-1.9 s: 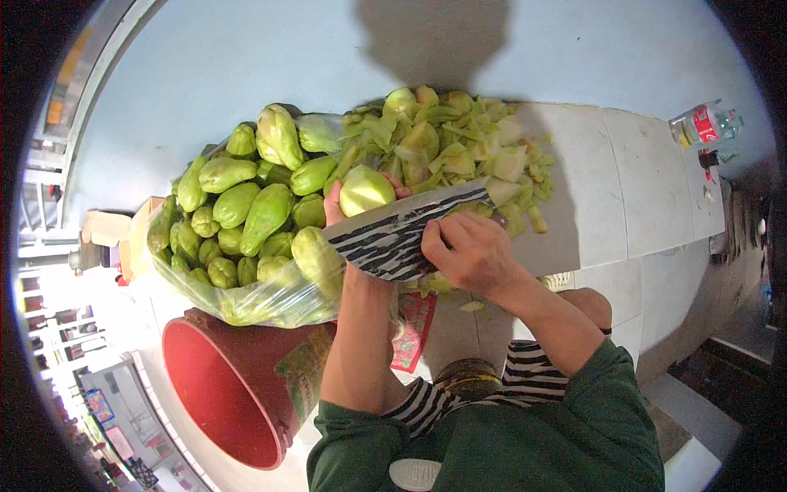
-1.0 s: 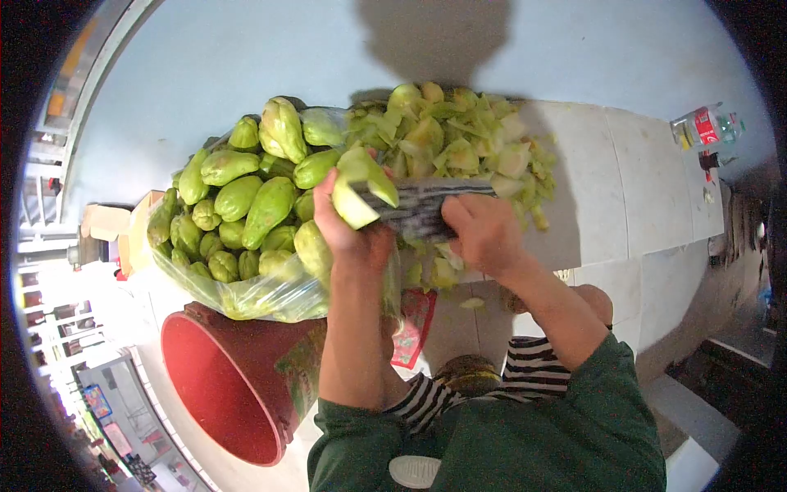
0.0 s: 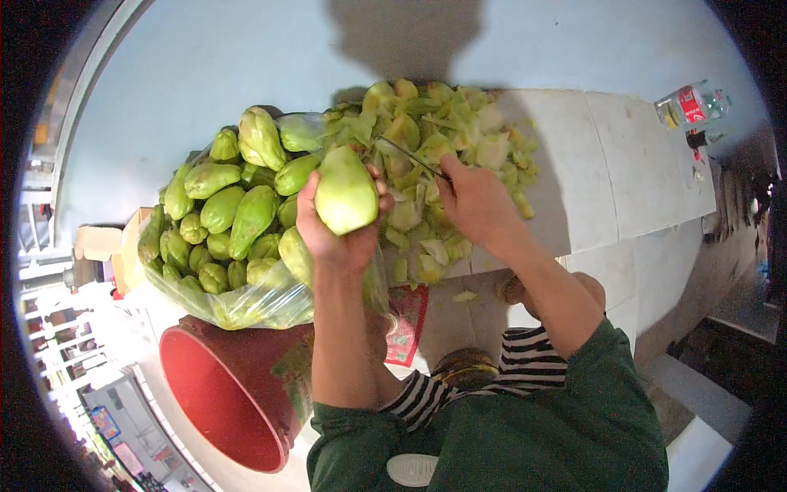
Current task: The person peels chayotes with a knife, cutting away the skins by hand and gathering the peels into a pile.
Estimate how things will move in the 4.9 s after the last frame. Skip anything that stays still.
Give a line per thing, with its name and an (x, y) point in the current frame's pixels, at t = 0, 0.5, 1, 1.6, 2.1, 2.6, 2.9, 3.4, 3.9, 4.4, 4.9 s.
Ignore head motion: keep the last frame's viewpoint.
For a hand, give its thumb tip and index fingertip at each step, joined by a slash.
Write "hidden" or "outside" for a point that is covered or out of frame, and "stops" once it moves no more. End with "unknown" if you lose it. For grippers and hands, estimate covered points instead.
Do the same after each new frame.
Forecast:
striped cleaver knife: (416, 160) (390, 217) (394, 215) (401, 207) (412, 194) (424, 183) (415, 164) (401, 211) (401, 214) (409, 211) (415, 205)
pale green peeled chayote: (346, 192) (343, 189) (348, 185) (347, 181) (340, 187) (363, 190) (363, 190) (351, 182) (360, 183) stops
left hand: (315, 178)/(361, 150) (313, 186)/(352, 167) (320, 184)/(363, 166) (313, 180)/(349, 159) (306, 179)/(344, 149) (330, 181)/(368, 152) (326, 178)/(376, 148) (320, 173)/(353, 153) (332, 177)/(367, 161) (327, 177)/(361, 153) (332, 176)/(366, 147)
right hand: (445, 186)/(450, 174) (425, 235)/(417, 218) (426, 231)/(420, 214) (434, 220)/(432, 209) (448, 218)/(448, 200) (444, 207)/(443, 199) (452, 198)/(453, 180) (432, 228)/(431, 215) (431, 234)/(427, 218) (442, 221)/(441, 208) (445, 220)/(444, 203)

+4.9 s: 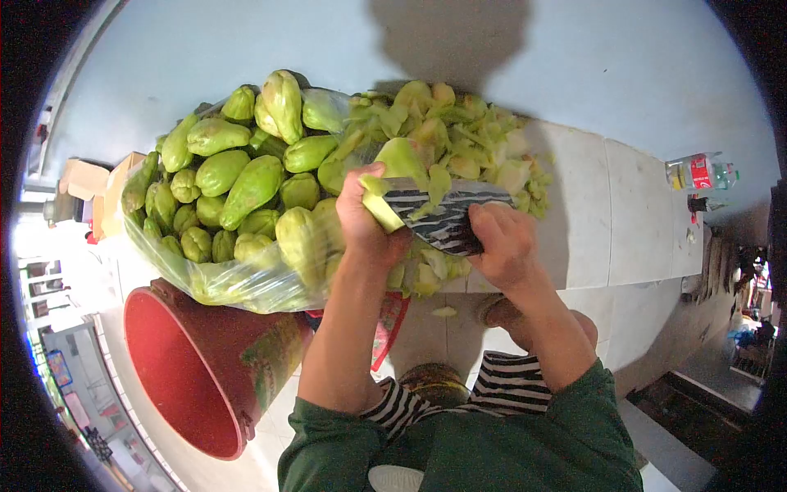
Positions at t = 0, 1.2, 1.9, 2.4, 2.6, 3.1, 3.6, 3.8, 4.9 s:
striped cleaver knife: (443, 214) (430, 220) (446, 195) (459, 186) (443, 211) (450, 193) (457, 166) (431, 210) (442, 203)
pale green peeled chayote: (396, 182) (399, 174) (391, 186) (408, 197) (399, 182) (395, 188) (385, 174) (374, 168) (393, 175)
left hand: (371, 164)/(410, 143) (368, 161)/(412, 155) (369, 166)/(405, 143) (390, 172)/(429, 149) (379, 172)/(417, 144) (375, 164)/(419, 139) (359, 158)/(399, 140) (345, 152)/(378, 139) (366, 160)/(397, 140)
right hand: (468, 236)/(475, 219) (458, 241)/(457, 225) (470, 226)/(478, 217) (478, 218)/(490, 200) (467, 239)/(476, 221) (472, 224)/(482, 212) (486, 209)/(494, 196) (459, 237)/(464, 213) (468, 228)/(473, 213)

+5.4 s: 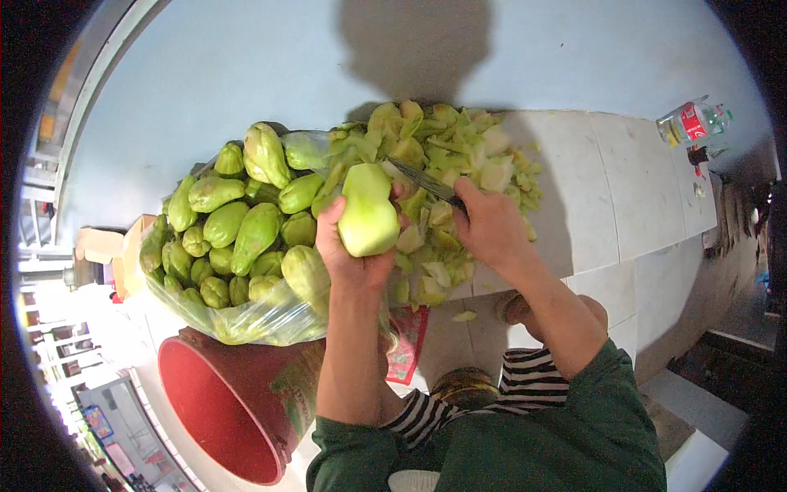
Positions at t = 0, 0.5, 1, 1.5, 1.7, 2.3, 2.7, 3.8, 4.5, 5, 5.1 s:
striped cleaver knife: (428, 183) (403, 237) (411, 225) (424, 213) (434, 183) (403, 243) (418, 212) (423, 189) (416, 178) (398, 233) (400, 234)
left hand: (336, 201)/(371, 173) (332, 194)/(370, 180) (327, 202)/(358, 179) (337, 202)/(367, 179) (331, 201)/(373, 171) (335, 196)/(375, 186) (343, 199)/(377, 184) (345, 199)/(378, 186) (314, 200)/(349, 183) (309, 195)/(334, 185) (310, 195)/(333, 185)
right hand: (462, 214)/(464, 198) (440, 254)/(433, 238) (442, 246)/(439, 229) (449, 230)/(447, 217) (462, 208)/(467, 192) (440, 257)/(431, 243) (443, 227)/(443, 217) (450, 218)/(448, 205) (449, 202)/(456, 200) (419, 255)/(422, 245) (418, 259)/(422, 248)

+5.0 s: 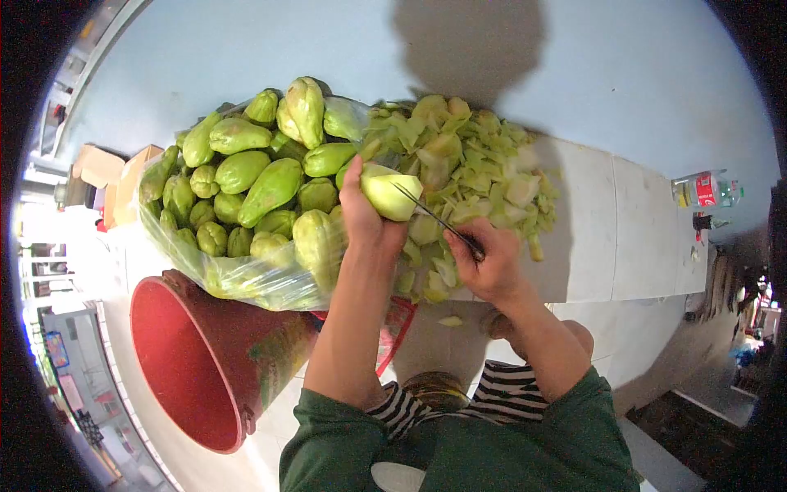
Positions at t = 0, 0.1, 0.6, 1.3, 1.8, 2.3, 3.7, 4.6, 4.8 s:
striped cleaver knife: (437, 219) (438, 220) (431, 225) (453, 239) (445, 232) (444, 218) (461, 230) (460, 243) (455, 242)
pale green peeled chayote: (391, 193) (391, 193) (402, 197) (409, 209) (416, 215) (416, 212) (434, 212) stops
left hand: (351, 159)/(378, 157) (353, 160)/(376, 157) (372, 162)/(390, 161) (379, 164)/(392, 163) (393, 172)/(408, 170) (391, 167)/(403, 166) (465, 212)/(457, 195) (467, 219)/(465, 196) (464, 210)/(459, 192)
right hand: (452, 245)/(457, 235) (450, 248)/(457, 239) (443, 242)/(452, 241) (450, 253)/(460, 256) (444, 250)/(455, 253) (446, 244)/(452, 237) (457, 252)/(463, 227) (453, 269)/(463, 238) (444, 270)/(454, 238)

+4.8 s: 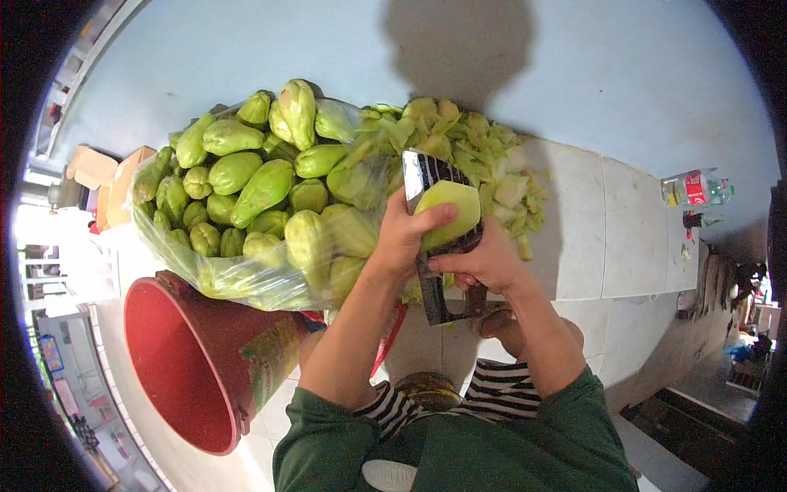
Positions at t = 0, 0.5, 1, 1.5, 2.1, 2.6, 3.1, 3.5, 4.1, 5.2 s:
striped cleaver knife: (444, 240) (450, 233) (503, 186) (516, 171) (454, 209) (449, 216) (446, 217) (450, 214) (454, 208) (472, 194)
pale green peeled chayote: (421, 214) (411, 198) (391, 179) (379, 181) (386, 168) (382, 182) (389, 186) (385, 185) (406, 192) (399, 187)
thick chayote slice: (450, 213) (459, 201) (514, 157) (480, 151) stops
left hand: (452, 208)/(447, 191) (389, 168)/(437, 166) (323, 164)/(367, 141) (344, 179)/(369, 160) (345, 158)/(387, 136) (343, 151)/(392, 142) (354, 153)/(397, 148) (346, 153)/(392, 145) (370, 163)/(405, 155) (364, 155)/(403, 150)
right hand: (433, 267)/(443, 236) (442, 251)/(450, 221) (504, 163)/(507, 172) (519, 160)/(517, 174) (474, 192)/(470, 222) (464, 199)/(472, 230) (457, 206)/(466, 232) (463, 202)/(473, 231) (464, 197)/(468, 225) (475, 194)/(478, 211)

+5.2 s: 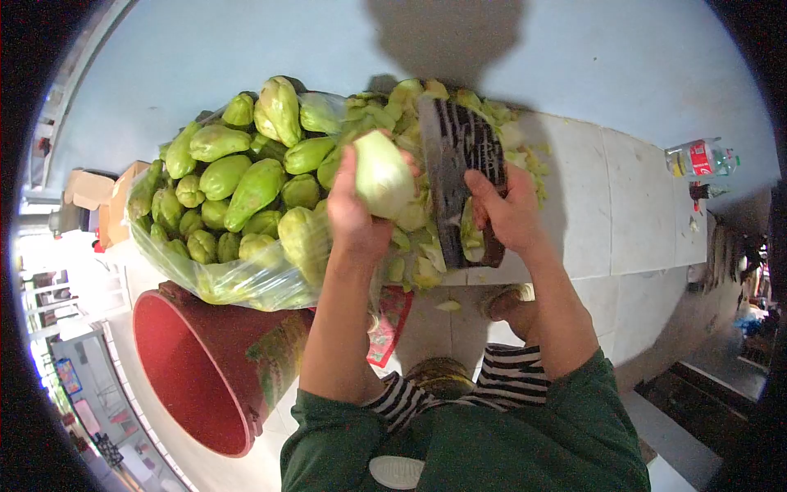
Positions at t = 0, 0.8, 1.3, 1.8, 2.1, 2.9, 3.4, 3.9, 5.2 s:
striped cleaver knife: (462, 176) (382, 239) (383, 237) (383, 232) (385, 228) (387, 211) (448, 159) (426, 187) (431, 190)
pale green peeled chayote: (382, 176) (332, 180) (338, 180) (350, 181) (353, 178) (376, 176) (375, 172) (346, 173) (361, 181)
left hand: (341, 146)/(385, 137) (277, 186)/(317, 150) (278, 189)/(322, 150) (291, 187)/(338, 149) (296, 183)/(342, 149) (316, 176)/(367, 147) (331, 144)/(377, 136) (298, 141)/(355, 128) (307, 146)/(364, 138)
right hand: (465, 176)/(471, 194) (412, 266)/(413, 251) (411, 266)/(414, 250) (409, 261)/(413, 247) (411, 259)/(413, 245) (416, 248)/(418, 232) (460, 190)/(465, 174) (442, 197)/(456, 211) (445, 193)/(456, 210)

